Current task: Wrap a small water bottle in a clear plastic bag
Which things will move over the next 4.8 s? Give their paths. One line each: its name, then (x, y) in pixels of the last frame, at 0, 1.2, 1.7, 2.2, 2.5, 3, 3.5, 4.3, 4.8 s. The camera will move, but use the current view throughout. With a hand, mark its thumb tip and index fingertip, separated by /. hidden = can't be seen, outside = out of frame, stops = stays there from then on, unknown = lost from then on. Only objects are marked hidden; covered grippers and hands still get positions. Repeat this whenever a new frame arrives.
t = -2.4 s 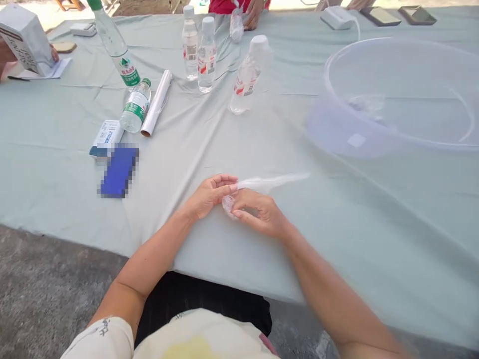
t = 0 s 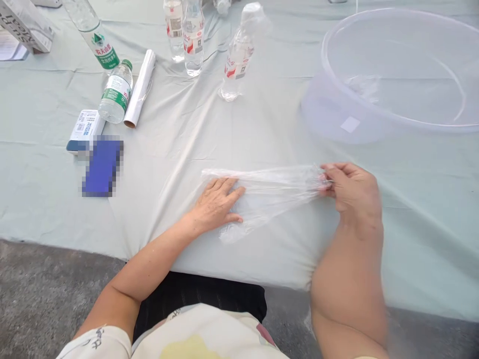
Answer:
small water bottle with red and white label: (193, 40) (193, 40) (183, 66) (261, 187) (245, 192) (226, 190) (217, 190) (218, 197) (218, 197)
clear plastic wrap sheet: (262, 196) (245, 197) (241, 202) (235, 192) (247, 191) (241, 193) (234, 195) (236, 196) (242, 195)
left hand: (239, 219)/(244, 193) (242, 240)/(242, 189) (239, 237)/(243, 187) (236, 240)/(241, 183) (233, 218)/(230, 183) (187, 163)/(179, 153) (187, 160)/(186, 162) (186, 155)/(183, 149) (194, 212)/(190, 212)

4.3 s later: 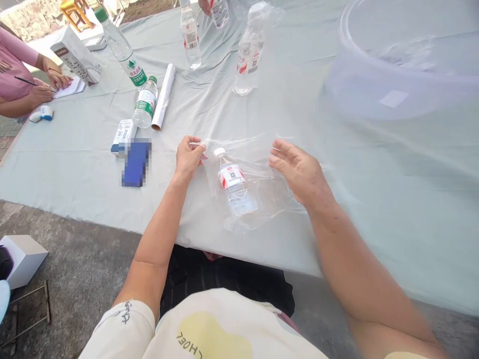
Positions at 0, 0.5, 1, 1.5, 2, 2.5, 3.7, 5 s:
small water bottle with red and white label: (234, 183) (234, 183) (229, 181) (234, 180) (244, 181) (248, 182) (320, 192) (322, 182)
clear plastic wrap sheet: (253, 182) (256, 177) (264, 170) (271, 178) (273, 188) (269, 186) (321, 200) (324, 182)
left hand: (204, 147)/(200, 142) (211, 196)/(208, 198) (213, 193)/(214, 203) (240, 206)/(231, 199) (248, 210)/(248, 207) (249, 212)/(256, 208) outside (286, 245)/(301, 219)
right hand: (268, 160)/(270, 142) (249, 175)/(252, 172) (233, 193)/(244, 191) (301, 156)/(303, 148) (240, 142)/(238, 132) (260, 158)/(256, 165) (312, 147)/(311, 154) (326, 135)/(351, 121)

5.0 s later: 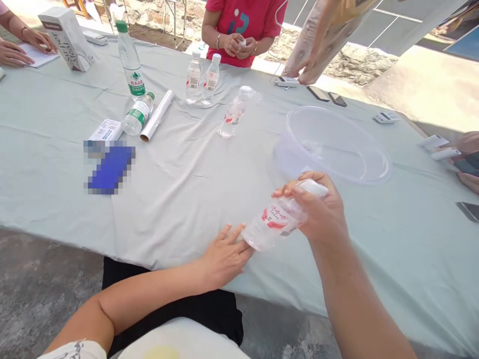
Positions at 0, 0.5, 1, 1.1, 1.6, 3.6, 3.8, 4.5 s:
small water bottle with red and white label: (278, 217) (267, 133) (247, 123) (247, 125) (253, 126) stops
clear plastic wrap sheet: (278, 217) (267, 133) (246, 123) (247, 124) (257, 119) stops
clear plastic wrap sheet: hidden hidden hidden hidden hidden (304, 160) (308, 141) (221, 191)
left hand: (245, 268)/(258, 245) (220, 199)/(226, 192) (220, 199)/(223, 195) (219, 199)/(223, 195) (219, 199)/(222, 194) (222, 202)/(226, 198) (218, 200)/(223, 200) (216, 186)/(214, 187)
right hand: (288, 186)/(299, 181) (284, 99)/(284, 100) (251, 106)/(259, 102) (250, 108)/(261, 100) (293, 96)/(298, 90) (308, 133)/(313, 132) (306, 134)/(311, 132) (234, 184)/(234, 189)

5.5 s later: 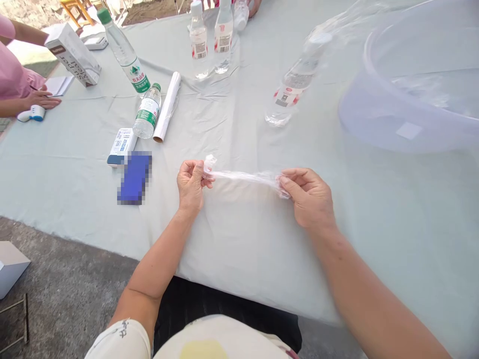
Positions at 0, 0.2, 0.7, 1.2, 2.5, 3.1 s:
clear plastic wrap sheet: (243, 177) (251, 191) (240, 190) (246, 194) (262, 184) (274, 231)
left hand: (204, 158)/(200, 168) (224, 166)/(215, 176) (259, 195)/(246, 200) (247, 194)/(245, 192) (209, 169)/(206, 167) (209, 178)/(206, 168)
right hand: (282, 176)/(284, 176) (280, 185)/(280, 177) (247, 201)/(253, 205) (262, 191)/(263, 199) (338, 156)/(336, 165) (267, 177)/(266, 174)

